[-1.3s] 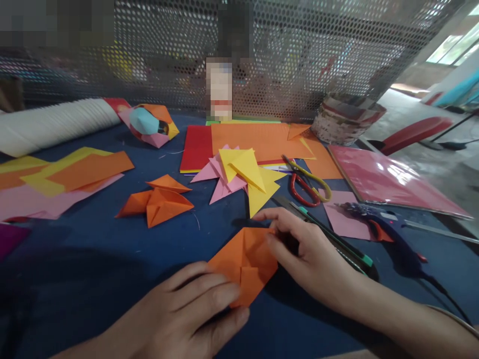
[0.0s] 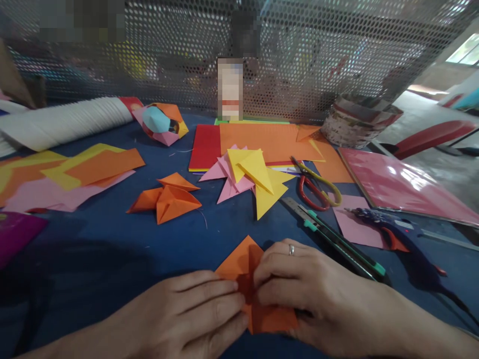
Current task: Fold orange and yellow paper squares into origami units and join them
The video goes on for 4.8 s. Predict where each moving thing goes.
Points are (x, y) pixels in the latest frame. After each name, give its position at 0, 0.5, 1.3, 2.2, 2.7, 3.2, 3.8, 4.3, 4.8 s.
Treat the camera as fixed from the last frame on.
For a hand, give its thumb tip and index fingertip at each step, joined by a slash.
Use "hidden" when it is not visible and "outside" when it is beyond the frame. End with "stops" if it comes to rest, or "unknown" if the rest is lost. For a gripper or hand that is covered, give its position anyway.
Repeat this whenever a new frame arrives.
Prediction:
orange origami paper: (252, 284) (246, 279) (246, 273) (248, 272) (248, 275) stops
left hand: (226, 338)/(250, 318) (237, 330)/(256, 326) (239, 343)/(260, 312) outside/(258, 326) (245, 320)/(258, 325) unknown
right hand: (273, 314)/(261, 315) (261, 291)/(269, 300) (254, 281)/(267, 285) (270, 283)/(263, 274) (287, 270)/(266, 259) (257, 316)/(258, 260) (280, 283)/(264, 255) (253, 309)/(253, 249) (286, 270)/(262, 253)

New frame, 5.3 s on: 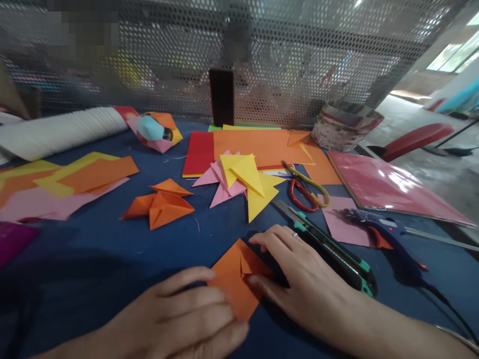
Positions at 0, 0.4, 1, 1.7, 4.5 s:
orange origami paper: (239, 276) (253, 288) (236, 227) (221, 257) (194, 221)
left hand: (221, 339)/(242, 327) (217, 260)/(228, 220) (230, 225)/(232, 206) (212, 232)/(230, 226) (188, 196)/(173, 215)
right hand: (255, 272)/(249, 250) (269, 251)/(255, 259) (238, 239)/(239, 229) (228, 262)/(231, 266) unknown

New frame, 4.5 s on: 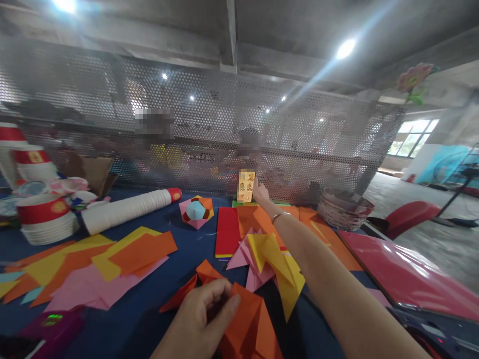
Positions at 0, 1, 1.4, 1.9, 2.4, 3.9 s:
orange origami paper: (248, 323) outside outside outside outside outside
left hand: (242, 293)/(226, 314) (259, 347)/(256, 345) outside/(270, 320) outside outside outside

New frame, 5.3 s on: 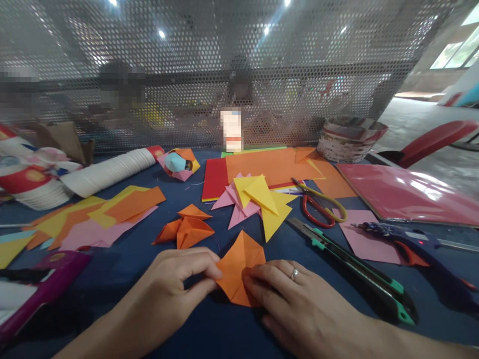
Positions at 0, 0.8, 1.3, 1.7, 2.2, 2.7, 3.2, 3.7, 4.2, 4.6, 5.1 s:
orange origami paper: (240, 270) (239, 273) (240, 274) (242, 277) (240, 273) (249, 272) (242, 272) (250, 265) (252, 263) (251, 266) (249, 270)
left hand: (212, 272)/(219, 281) (223, 283)/(234, 259) (218, 282)/(240, 267) (217, 284)/(242, 270) (224, 280)/(241, 266) (226, 285)/(238, 271) (228, 286)/(237, 260) (225, 274)/(233, 254) (228, 279)/(240, 259) (227, 277)/(237, 275) (226, 274)/(233, 254)
right hand: (259, 312)/(247, 301) (258, 308)/(246, 291) (257, 308)/(243, 285) (260, 308)/(247, 293) (260, 306)/(250, 298) (260, 281)/(255, 269) (243, 293)/(242, 281) (252, 282)/(250, 277) (254, 277)/(254, 282) (251, 276)/(254, 280) (251, 281)/(257, 296)

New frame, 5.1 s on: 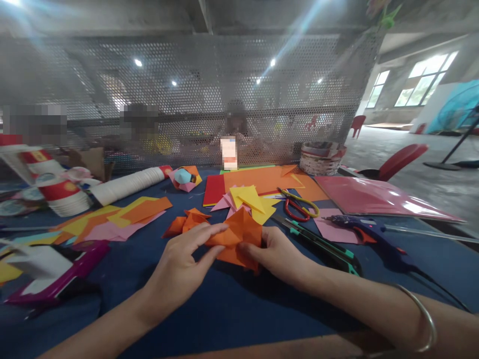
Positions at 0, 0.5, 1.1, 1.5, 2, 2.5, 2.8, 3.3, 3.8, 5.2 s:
orange origami paper: (238, 239) (238, 243) (238, 243) (238, 243) (237, 242) (236, 243) (235, 247) (235, 250) (236, 255) (237, 277)
left hand: (221, 242)/(226, 227) (220, 241)/(228, 236) (222, 242)/(232, 245) (224, 243)/(229, 241) (224, 246)/(233, 237) (225, 244)/(234, 244) (222, 244)/(232, 249) (226, 245)/(225, 237) (226, 244)/(222, 249) (227, 260)/(238, 264)
right hand: (239, 248)/(244, 259) (237, 248)/(244, 258) (238, 248)/(245, 259) (239, 250)/(249, 264) (240, 251)/(245, 260) (241, 250)/(239, 256) (246, 253)/(240, 262) (245, 257)/(242, 273) (245, 259)/(246, 278) (242, 273)/(247, 282)

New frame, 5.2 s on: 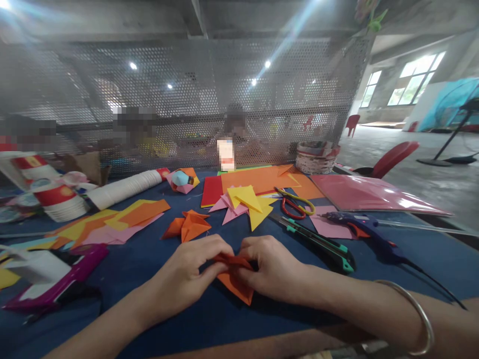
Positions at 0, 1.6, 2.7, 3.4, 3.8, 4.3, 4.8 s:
orange origami paper: (235, 274) (228, 244) (222, 258) (216, 260) (214, 257) (218, 258) (230, 252)
left hand: (225, 258)/(235, 261) (234, 252)/(224, 263) (225, 246)/(229, 242) (221, 248)/(221, 241) (223, 251)/(224, 242) (223, 263)/(226, 249) (233, 248)/(235, 241)
right hand: (240, 270)/(245, 279) (236, 242)/(229, 240) (238, 255)/(225, 237) (241, 255)/(226, 234) (230, 265)/(226, 266) (234, 257)/(230, 258) (241, 252)/(231, 232)

